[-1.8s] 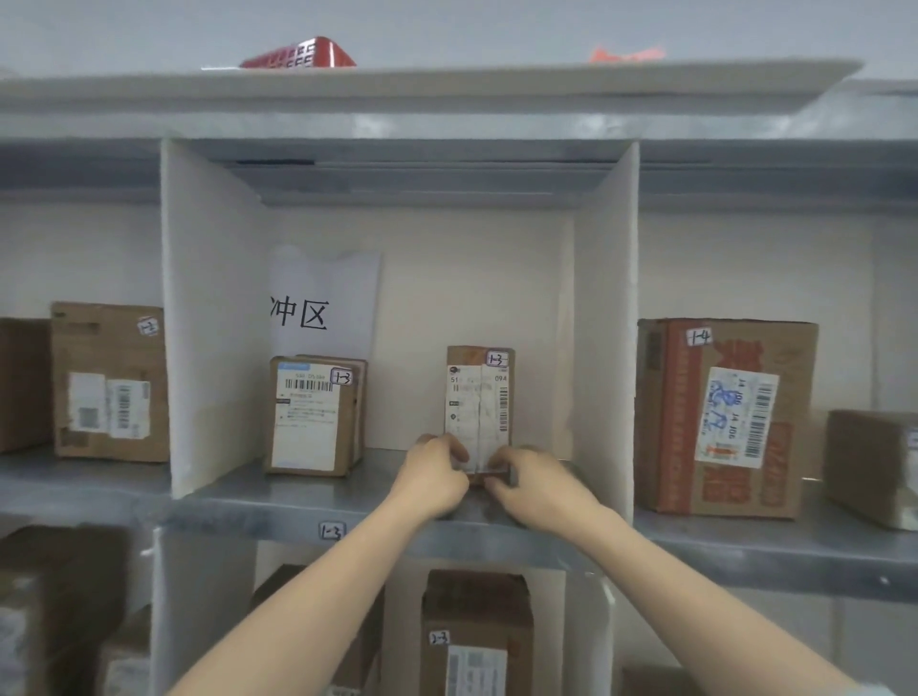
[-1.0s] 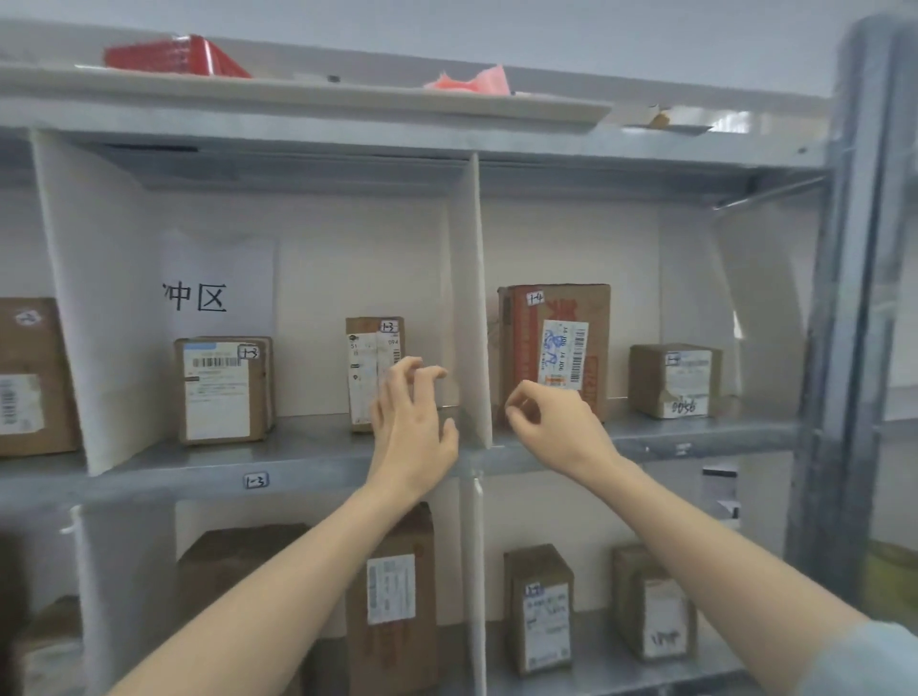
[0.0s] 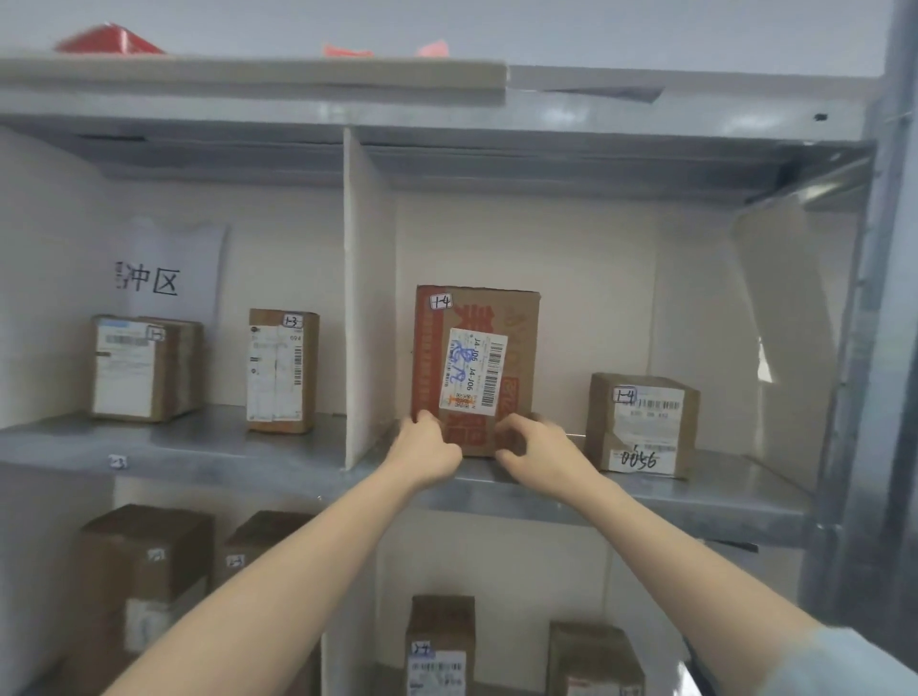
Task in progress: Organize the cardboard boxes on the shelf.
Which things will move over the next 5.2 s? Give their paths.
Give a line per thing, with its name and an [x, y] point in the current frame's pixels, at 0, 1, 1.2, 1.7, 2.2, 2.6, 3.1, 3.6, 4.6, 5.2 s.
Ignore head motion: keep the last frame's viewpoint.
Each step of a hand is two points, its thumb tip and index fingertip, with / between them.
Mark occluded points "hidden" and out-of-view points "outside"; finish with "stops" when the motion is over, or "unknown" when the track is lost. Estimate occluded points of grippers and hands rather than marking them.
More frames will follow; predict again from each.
small cardboard box marked 9500: [643, 426] [643, 426] [640, 422] [647, 423] [673, 445] hidden hidden hidden hidden hidden
left hand: [450, 453]/[433, 427] [603, 459]/[612, 446] [620, 460]/[618, 443] [604, 450]/[603, 433] [412, 511]/[418, 482] outside outside outside outside outside
right hand: [500, 451]/[494, 429] [687, 466]/[677, 447] [671, 461]/[662, 442] [681, 414]/[677, 408] [430, 503]/[421, 468] outside outside outside outside outside

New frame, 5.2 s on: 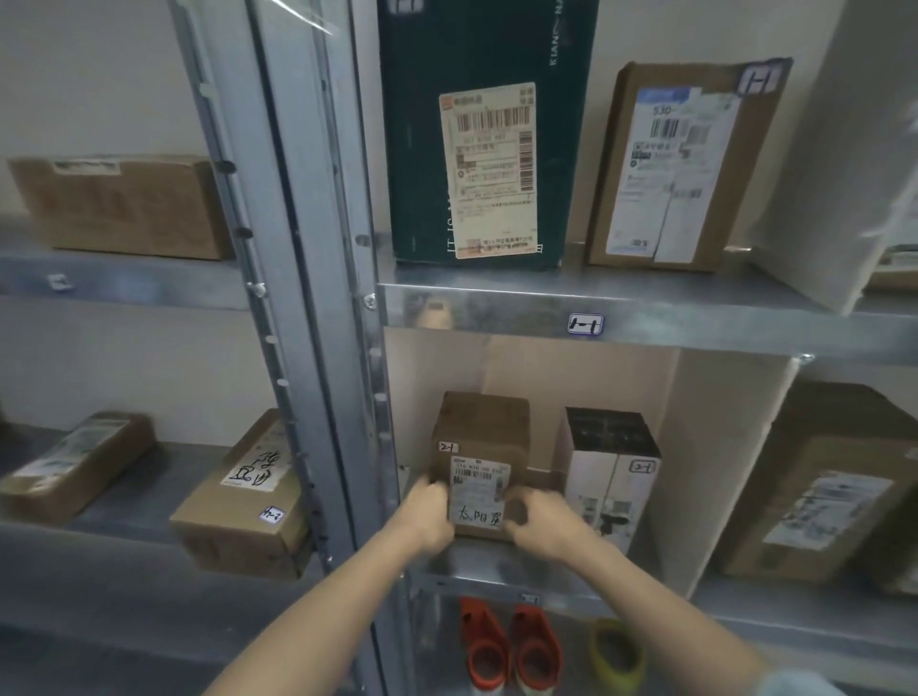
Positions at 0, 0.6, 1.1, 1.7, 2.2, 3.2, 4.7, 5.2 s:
tall cardboard box with scribbled label: [825, 485] [825, 485] [825, 485] [825, 485] [828, 486] [766, 474] stops
small cardboard box tagged 2-2: [898, 552] [898, 552] [898, 552] [898, 552] [898, 552] [898, 552] outside outside
left hand: [448, 517]/[445, 487] [577, 565]/[575, 530] [574, 542]/[572, 507] [624, 626]/[608, 590] [846, 624]/[808, 579] [846, 622]/[768, 565] outside outside
right hand: [502, 519]/[498, 491] [605, 554]/[605, 533] [610, 540]/[608, 508] [692, 618]/[690, 619] [878, 607]/[857, 583] [916, 600]/[887, 571] outside outside

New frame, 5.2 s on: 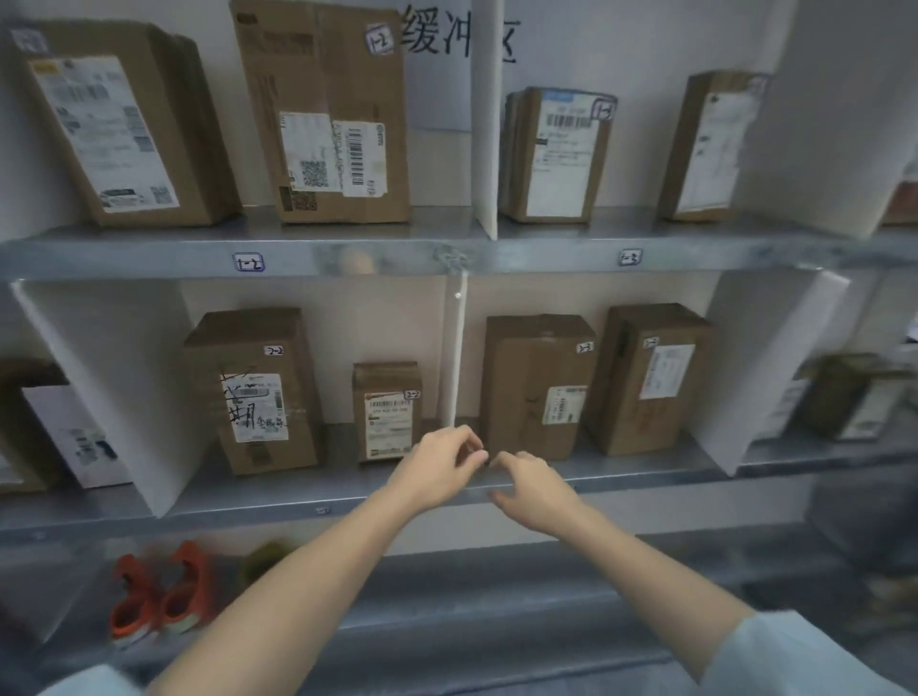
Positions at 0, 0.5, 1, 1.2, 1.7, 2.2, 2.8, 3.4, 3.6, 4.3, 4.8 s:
wide cardboard box with corner label: [536, 387] [536, 387] [528, 386] [523, 386] [509, 388] stops
small narrow cardboard box tagged 2-4: [786, 402] [786, 402] [786, 402] [786, 402] [786, 402] [786, 402] [786, 402] [786, 402] [786, 402] [786, 393] [772, 388]
left hand: [485, 453]/[481, 450] [525, 398]/[525, 389] [505, 418]/[496, 390] [506, 425]/[494, 394] [608, 444]/[581, 413] [645, 409]/[620, 382] [644, 420]/[609, 391] [795, 455]/[795, 441] [847, 456]/[825, 426] [801, 429]/[745, 389] [796, 429]/[748, 389]
right hand: [492, 489]/[490, 463] [587, 423]/[578, 405] [573, 420]/[560, 402] [569, 422]/[557, 401] [677, 429]/[684, 410] [686, 390]/[691, 366] [694, 399]/[695, 384] [852, 449]/[844, 455] [889, 441]/[867, 434] [828, 403]/[823, 398] [796, 398]/[787, 393]

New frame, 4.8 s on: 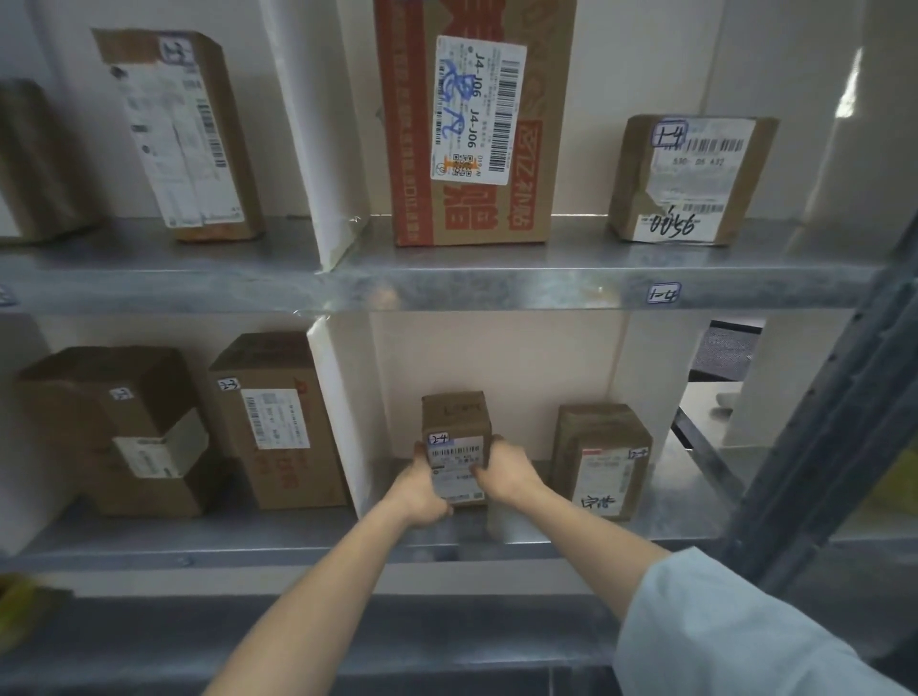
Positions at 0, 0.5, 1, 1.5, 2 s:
left hand: [451, 507]/[428, 447] [504, 540]/[483, 521] [586, 492]/[555, 461] [587, 488]/[566, 455] [560, 475]/[543, 443]
right hand: [476, 464]/[484, 454] [581, 524]/[584, 521] [625, 487]/[634, 470] [626, 476]/[629, 464] [661, 480]/[654, 478]

